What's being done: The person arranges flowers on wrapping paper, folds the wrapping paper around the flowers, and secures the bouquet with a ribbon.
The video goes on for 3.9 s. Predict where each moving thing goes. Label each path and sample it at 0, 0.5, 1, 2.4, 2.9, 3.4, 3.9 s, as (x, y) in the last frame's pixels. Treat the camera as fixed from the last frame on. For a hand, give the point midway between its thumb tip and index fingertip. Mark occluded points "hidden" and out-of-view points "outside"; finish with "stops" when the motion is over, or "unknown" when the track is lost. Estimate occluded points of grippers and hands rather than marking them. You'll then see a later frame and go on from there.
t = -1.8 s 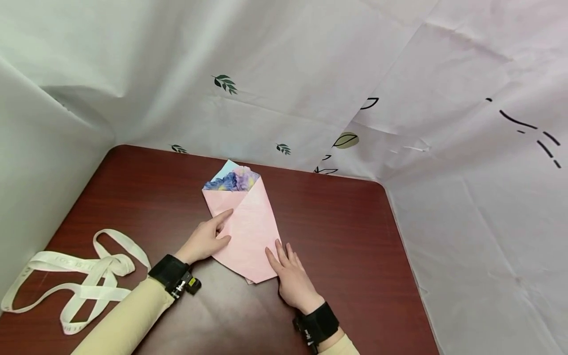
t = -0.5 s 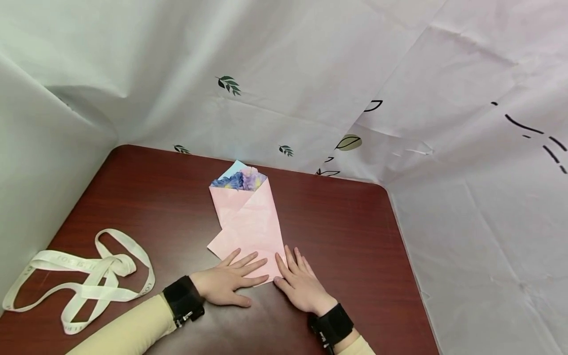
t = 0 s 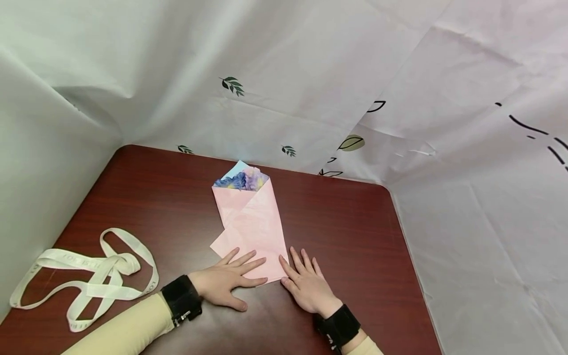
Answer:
left hand: (259, 298) (255, 296) (261, 284) stops
right hand: (282, 271) (276, 265) (268, 275) (291, 220) (294, 198) (278, 218) (268, 211)

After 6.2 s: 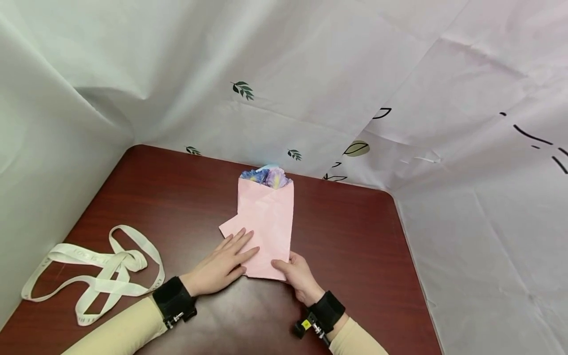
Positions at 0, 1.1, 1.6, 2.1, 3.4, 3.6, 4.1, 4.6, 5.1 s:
flower bouquet wrapped in pink paper: (265, 223) (387, 238) (391, 241) stops
long white ribbon: (106, 271) (106, 271) (106, 271) (106, 271) (104, 274) (104, 273) (107, 271) (152, 249) (238, 241)
right hand: (273, 261) (406, 276) (423, 275) (426, 272) (381, 239) (372, 236) (365, 236) (329, 232) (248, 238)

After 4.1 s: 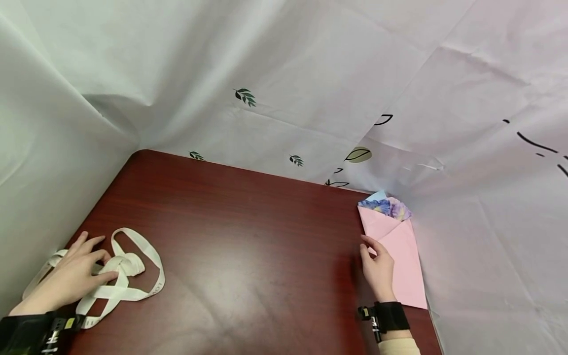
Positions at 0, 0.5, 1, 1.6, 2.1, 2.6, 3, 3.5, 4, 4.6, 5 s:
long white ribbon: (109, 273) (154, 252) (238, 246) (283, 244) (291, 242) (291, 244) (271, 250) (268, 253) (246, 250) (238, 246) (237, 247)
left hand: (107, 274) (150, 245) (235, 236) (240, 230) (222, 228) (187, 208) (263, 255) (216, 250) (170, 243) (160, 237) (161, 233)
right hand: (366, 242) (330, 238) (248, 242) (283, 237) (288, 242) (287, 254) (267, 258) (322, 270) (385, 272) (363, 264) (357, 260)

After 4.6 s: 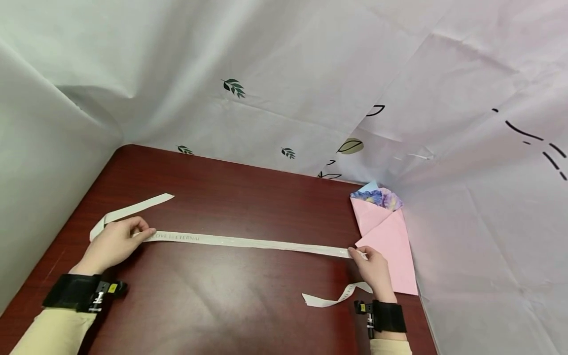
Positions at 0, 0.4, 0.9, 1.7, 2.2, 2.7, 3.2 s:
right hand: (356, 255) (350, 252) (389, 246) (412, 256) (408, 260) (404, 265) (408, 258)

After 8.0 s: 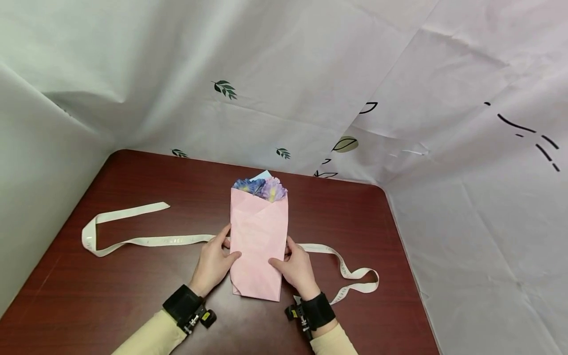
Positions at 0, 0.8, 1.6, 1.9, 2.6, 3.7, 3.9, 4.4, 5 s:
left hand: (233, 240) (232, 243) (242, 255) (236, 247) (232, 258) (242, 254) (240, 255) (235, 239) (234, 244)
right hand: (277, 249) (281, 247) (282, 246) (292, 243) (283, 256) (267, 258) (267, 259) (270, 254) (275, 246)

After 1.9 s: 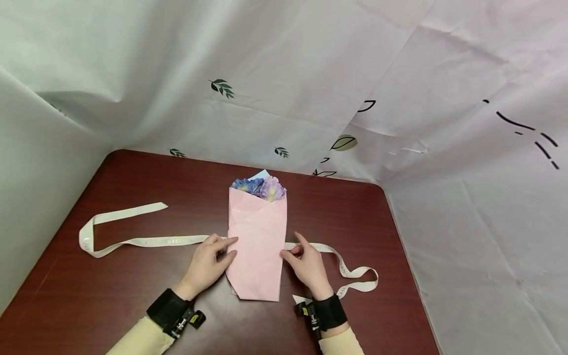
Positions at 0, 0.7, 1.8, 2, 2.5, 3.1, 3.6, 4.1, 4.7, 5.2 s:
long white ribbon: (205, 239) (205, 239) (205, 239) (205, 239) (205, 239) (205, 239) (205, 239) (220, 237) (215, 237) (211, 236)
left hand: (235, 247) (231, 258) (240, 254) (238, 256) (233, 239) (232, 244) (232, 247) (217, 236) (210, 240) (235, 254)
right hand: (290, 243) (282, 256) (266, 258) (266, 259) (269, 253) (274, 246) (282, 243) (299, 244) (296, 255) (276, 271)

